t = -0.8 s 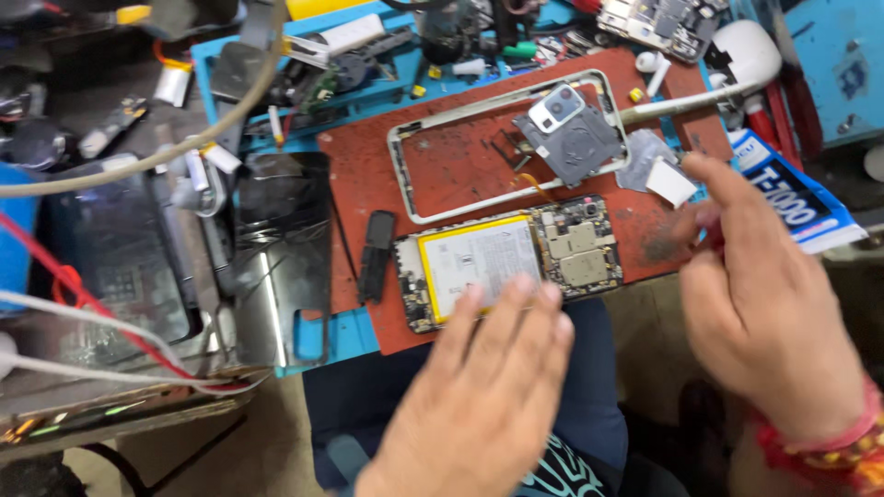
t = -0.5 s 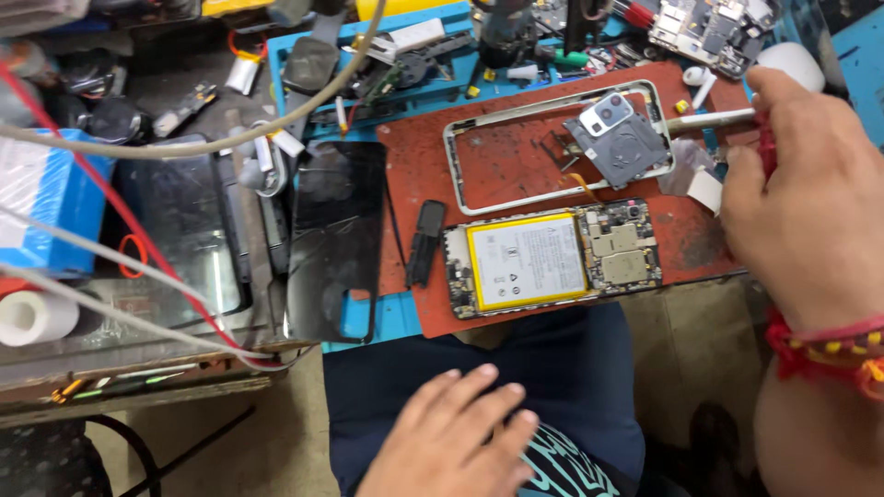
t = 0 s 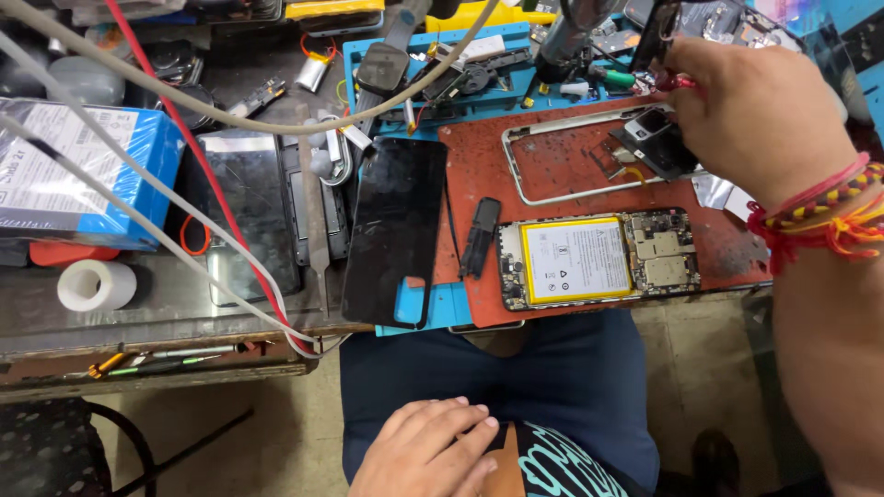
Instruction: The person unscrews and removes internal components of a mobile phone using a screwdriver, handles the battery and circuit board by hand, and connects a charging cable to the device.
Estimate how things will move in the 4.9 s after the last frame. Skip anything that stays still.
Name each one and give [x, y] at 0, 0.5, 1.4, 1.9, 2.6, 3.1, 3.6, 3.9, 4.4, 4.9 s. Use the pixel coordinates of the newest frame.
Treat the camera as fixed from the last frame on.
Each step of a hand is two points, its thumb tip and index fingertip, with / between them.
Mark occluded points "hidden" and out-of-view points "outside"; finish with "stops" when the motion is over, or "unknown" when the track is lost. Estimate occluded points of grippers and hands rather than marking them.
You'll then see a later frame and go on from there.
white charging cable: [159, 235] [159, 235] [208, 379] [357, 437] [200, 376] [201, 338] [152, 316] [139, 314] [143, 302] [137, 306]
left hand: [489, 462]/[487, 423] [355, 383]/[350, 377] [357, 407]/[357, 408] [356, 437]/[345, 425] [478, 286]/[481, 240] [504, 452]/[514, 382] [467, 405]/[494, 351] [453, 326]/[461, 277] [453, 289]/[462, 258] [451, 282]/[470, 248]
right hand: [682, 86]/[669, 62] [713, 143]/[720, 112] [487, 431]/[475, 395] [528, 447]/[517, 432] [480, 484]/[463, 453] [510, 459]/[510, 444] [512, 398]/[521, 360] [517, 339]/[522, 282] [517, 337]/[518, 283] [520, 330]/[523, 286]

